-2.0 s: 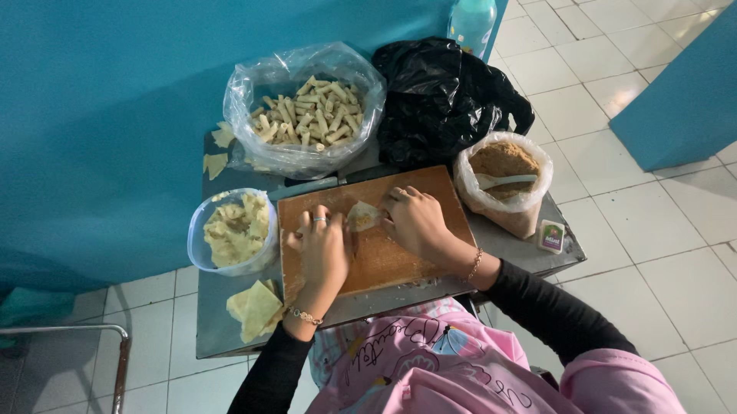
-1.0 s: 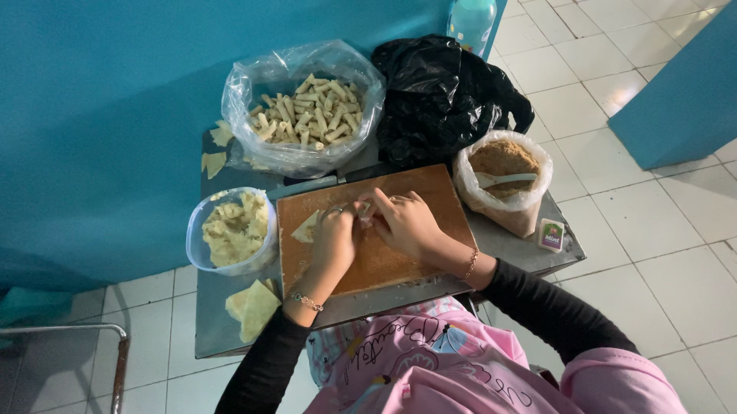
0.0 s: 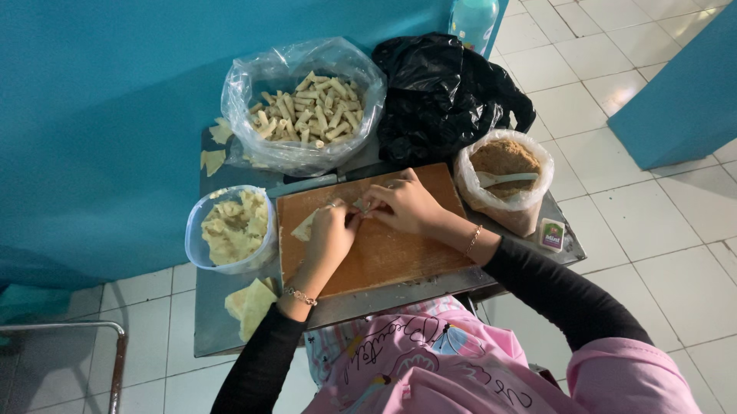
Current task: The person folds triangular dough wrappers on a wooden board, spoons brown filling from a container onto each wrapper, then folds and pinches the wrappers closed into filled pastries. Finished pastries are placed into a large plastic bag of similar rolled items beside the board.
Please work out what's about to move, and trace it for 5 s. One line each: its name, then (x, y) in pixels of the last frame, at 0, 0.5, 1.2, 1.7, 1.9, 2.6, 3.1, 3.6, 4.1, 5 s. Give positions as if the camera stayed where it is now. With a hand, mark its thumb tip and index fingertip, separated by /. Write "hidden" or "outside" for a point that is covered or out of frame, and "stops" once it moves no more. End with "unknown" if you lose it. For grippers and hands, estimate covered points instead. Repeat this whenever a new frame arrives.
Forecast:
filled dough wrapper: (359, 206) (358, 206) (356, 206) (356, 205) (356, 204) (357, 202) (354, 195) (352, 188) hidden hidden
left hand: (362, 214)/(356, 213) (357, 211)/(355, 209) (353, 210)/(351, 208) (344, 214)/(351, 206) (354, 210)/(350, 206) (346, 213)/(349, 207) (343, 212)/(346, 205) (296, 240)/(292, 236) (302, 235)/(292, 234) (296, 237)/(298, 217)
right hand: (373, 215)/(367, 202) (373, 214)/(367, 210) (368, 215)/(368, 208) (371, 210)/(363, 208) (370, 214)/(365, 204) (377, 214)/(371, 204) (378, 209)/(373, 201) (367, 192)/(366, 183) (313, 154)/(301, 122) (336, 232)/(339, 222)

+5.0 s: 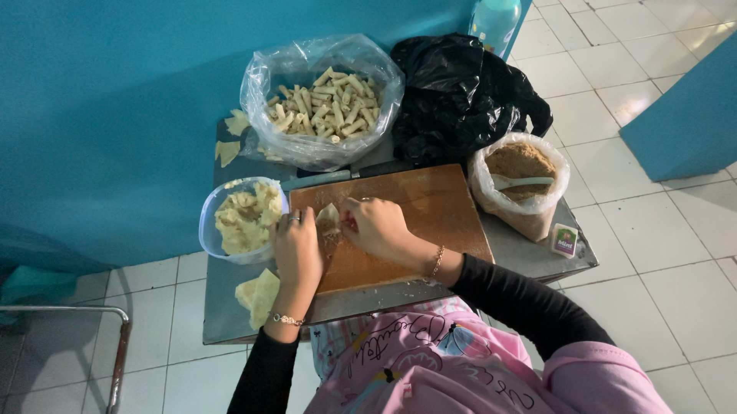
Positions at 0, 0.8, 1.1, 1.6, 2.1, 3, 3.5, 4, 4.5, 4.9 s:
filled dough wrapper: (328, 219) (383, 256) (385, 251) (379, 249) (379, 250) (374, 249) (372, 248) (371, 249) (369, 249) (362, 250)
left hand: (305, 232)/(308, 212) (376, 272)/(368, 250) (379, 265)/(372, 252) (389, 270)/(383, 257) (390, 274)/(385, 263) (381, 265)/(376, 260) (377, 264)/(370, 260) (374, 270)/(368, 261) (367, 275)/(363, 255) (336, 267)/(332, 252)
right hand: (345, 228)/(348, 219) (396, 254)/(398, 241) (399, 257)/(398, 228) (402, 264)/(391, 229) (396, 277)/(375, 224) (389, 258)/(385, 254) (387, 262)/(382, 256) (395, 259)/(379, 252) (394, 260)/(371, 246) (389, 263)/(360, 240)

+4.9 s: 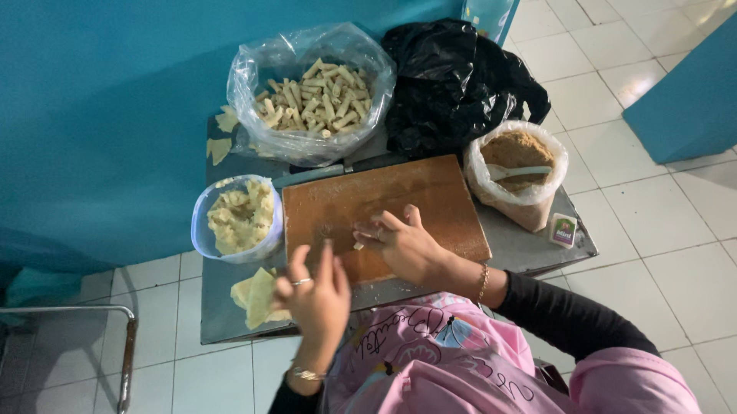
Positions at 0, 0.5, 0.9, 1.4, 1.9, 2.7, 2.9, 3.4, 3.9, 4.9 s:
filled dough wrapper: (359, 245) (349, 241) (281, 114) hidden hidden hidden hidden hidden hidden hidden
thin stack of dough wrappers: (261, 296) (261, 296) (265, 291) (262, 293) (333, 261) (372, 260) (376, 262) (381, 260) (385, 257) (386, 255)
left hand: (334, 263)/(329, 247) (267, 296)/(251, 288) (263, 284)/(237, 273) (266, 281)/(257, 274) (322, 263)/(314, 255) (376, 272)/(369, 262) (378, 273)/(372, 262) (386, 278)/(381, 267) (385, 277)/(380, 264) (383, 273)/(376, 260)
right hand: (387, 256)/(358, 234) (365, 245)/(349, 239) (329, 177)/(312, 127) (351, 247)/(328, 213) (343, 290)/(345, 263) (390, 272)/(384, 267) (391, 273)/(384, 268) (395, 274)/(392, 264) (394, 276)/(392, 266) (392, 270)/(389, 262)

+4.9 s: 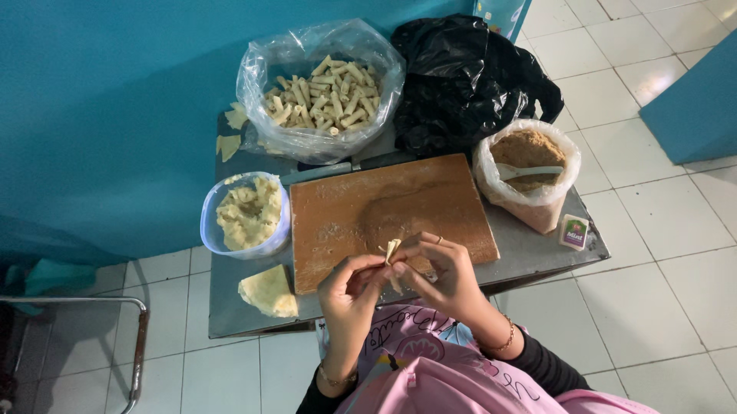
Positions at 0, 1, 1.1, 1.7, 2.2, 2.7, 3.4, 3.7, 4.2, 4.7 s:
thin stack of dough wrappers: (391, 254) (390, 267) (391, 267) (381, 248) (372, 245) (380, 246) (383, 254) (384, 255) (387, 259) (392, 256)
triangular dough wrapper: hidden hidden hidden (442, 217) (451, 230) (465, 236) stops
left hand: (389, 272)/(383, 259) (379, 271)/(372, 250) (378, 270)/(368, 247) (365, 258)/(359, 234) (365, 253)/(356, 232) (383, 265)/(381, 240) (394, 269)/(385, 245) (401, 274)/(381, 243) (405, 286)/(391, 258) (404, 283)/(408, 273)
right hand: (398, 268)/(395, 261) (402, 266)/(401, 260) (412, 266)/(407, 259) (473, 208)/(464, 205) (454, 256)/(454, 242) (390, 264)/(394, 246) (400, 259)/(397, 255) (403, 274)/(401, 260) (408, 283)/(402, 276) (415, 284)/(413, 276)

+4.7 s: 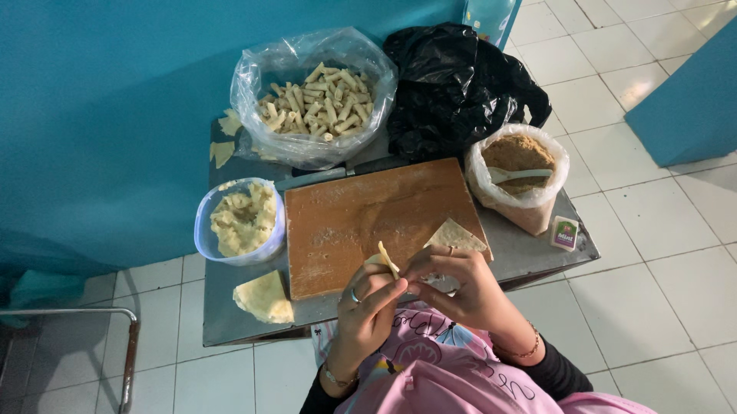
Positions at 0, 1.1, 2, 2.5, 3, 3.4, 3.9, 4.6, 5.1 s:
thin stack of dough wrappers: (387, 260) (396, 257) (385, 269) (341, 266) (345, 267) (371, 272) (372, 271) (362, 262) (332, 269)
triangular dough wrapper: hidden hidden (420, 248) (440, 238) (395, 242) stops
triangular dough wrapper: hidden hidden hidden hidden hidden hidden hidden (404, 240) (458, 177)
left hand: (400, 287)/(404, 276) (398, 286)/(392, 256) (355, 278)/(340, 261) (319, 274)/(306, 258) (338, 267)/(332, 253) (362, 270)/(365, 254) (377, 277)/(368, 254) (337, 278)/(317, 274) (316, 271)/(298, 267)
right hand: (411, 287)/(408, 280) (406, 281)/(404, 272) (455, 223)/(431, 221) (439, 233)/(443, 226) (380, 262)/(386, 248) (380, 277)/(378, 264) (386, 275)/(382, 271) (437, 221)/(427, 227) (453, 184)/(452, 177)

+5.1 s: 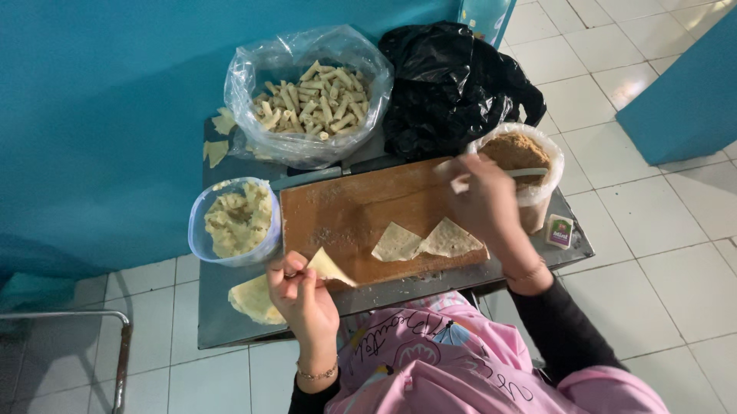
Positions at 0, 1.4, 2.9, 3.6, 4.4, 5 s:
thin stack of dough wrappers: (328, 269) (373, 267) (335, 262) stops
triangular dough wrapper: (454, 176) (419, 196) stops
triangular dough wrapper: hidden hidden (403, 170) (366, 198) stops
torn dough scrap: hidden hidden (352, 244) (359, 252) (218, 138) (215, 150)
left hand: (312, 271)/(294, 267) (367, 282)/(352, 264) (318, 273)/(317, 256) (341, 276)/(340, 260) (276, 292)/(269, 279) (252, 294)/(240, 291)
right hand: (449, 183)/(447, 176) (391, 264)/(388, 261) (407, 168)/(407, 163) (365, 243)/(366, 231) (244, 171)/(227, 156) (337, 253)/(318, 239)

